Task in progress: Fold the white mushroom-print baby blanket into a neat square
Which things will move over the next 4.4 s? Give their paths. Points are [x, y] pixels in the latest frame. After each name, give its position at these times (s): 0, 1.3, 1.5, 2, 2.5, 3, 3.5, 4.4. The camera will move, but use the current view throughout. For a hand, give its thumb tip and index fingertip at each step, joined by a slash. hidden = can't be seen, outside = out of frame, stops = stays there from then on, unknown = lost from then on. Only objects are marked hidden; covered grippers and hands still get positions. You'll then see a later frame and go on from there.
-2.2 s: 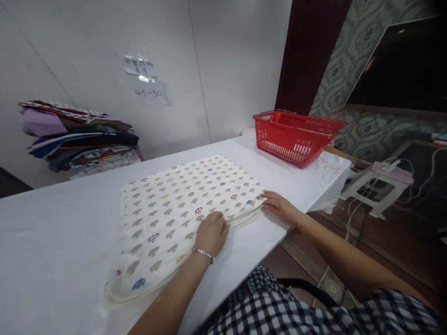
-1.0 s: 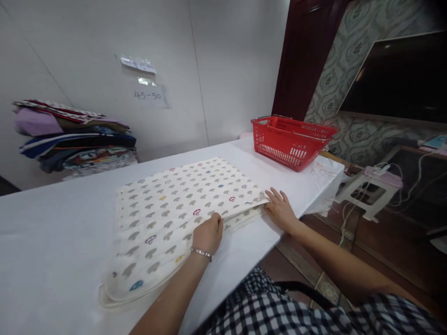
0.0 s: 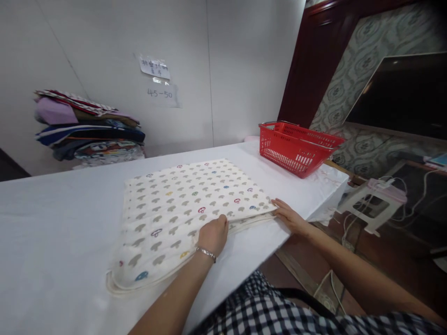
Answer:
left hand: [226, 222]/[224, 226] [226, 224]/[225, 226] [226, 224]/[225, 226] [226, 224]/[225, 226] [226, 233]/[230, 228] [229, 228]/[230, 230] [225, 229]/[225, 229] [224, 236]/[227, 236]
right hand: [278, 214]/[273, 217] [259, 223]/[255, 225] [260, 227]/[256, 228] [249, 225]/[247, 227] [259, 220]/[251, 212] [262, 221]/[256, 221] [264, 212]/[259, 213] [279, 212]/[274, 207]

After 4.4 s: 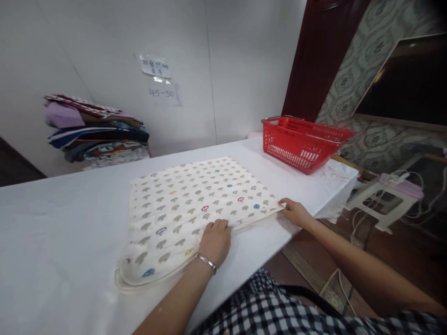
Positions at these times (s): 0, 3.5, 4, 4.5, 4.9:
left hand: [227, 234]/[230, 234] [157, 213]/[155, 202] [158, 192]/[149, 188] unknown
right hand: [283, 210]/[278, 204] [224, 172]/[226, 166] [217, 166]/[220, 162] [210, 169]/[214, 164] [177, 179]/[179, 172]

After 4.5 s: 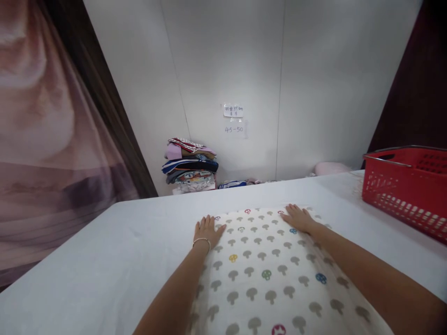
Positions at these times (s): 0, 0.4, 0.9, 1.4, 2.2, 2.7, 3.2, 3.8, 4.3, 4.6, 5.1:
white mushroom-print baby blanket: [266, 269] [266, 269] [266, 269] [264, 268] [273, 278] [273, 278] [273, 278] [273, 278] [278, 292] [282, 293] [274, 281]
right hand: [281, 214]/[284, 206] [242, 222]/[244, 211] [286, 203]/[288, 200] [307, 203]/[307, 204] [320, 230]/[321, 219] [369, 293]/[360, 267] outside outside unknown

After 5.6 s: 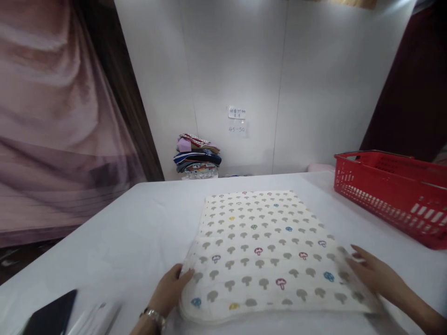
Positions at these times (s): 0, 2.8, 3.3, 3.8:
white mushroom-print baby blanket: [258, 232] [284, 233] [287, 228] [285, 229]
left hand: [194, 268]/[191, 275] [285, 169]/[283, 171] [296, 182]/[293, 183] [290, 187]/[287, 187]
right hand: [346, 256]/[347, 249] [356, 259]/[342, 244] [360, 260]/[345, 250] [357, 268]/[351, 255]

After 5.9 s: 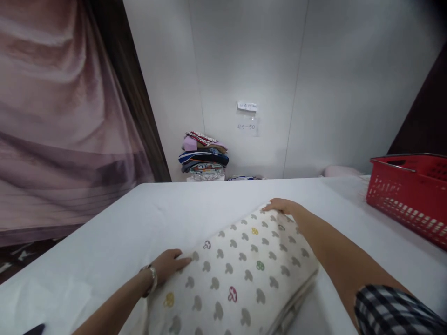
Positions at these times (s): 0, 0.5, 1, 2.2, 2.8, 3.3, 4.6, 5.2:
white mushroom-print baby blanket: [241, 270] [247, 245] [247, 247] [246, 261] [244, 255] [247, 258] [258, 254] [259, 261]
left hand: [192, 259]/[185, 265] [211, 219]/[208, 215] unknown

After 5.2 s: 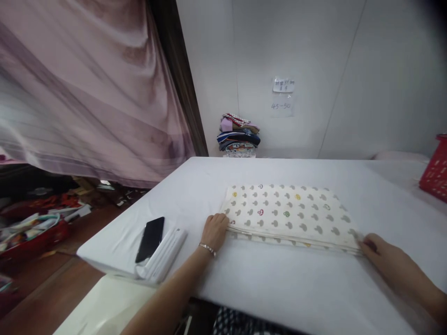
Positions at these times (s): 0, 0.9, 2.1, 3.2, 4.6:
white mushroom-print baby blanket: [283, 211] [273, 211] [273, 211] [273, 211] [282, 214]
left hand: [225, 224]/[229, 225] [250, 199]/[240, 187] [266, 194]/[261, 186] [248, 205]/[245, 194] [219, 217]/[217, 220]
right hand: [358, 243]/[366, 251] [291, 198]/[294, 187] unknown

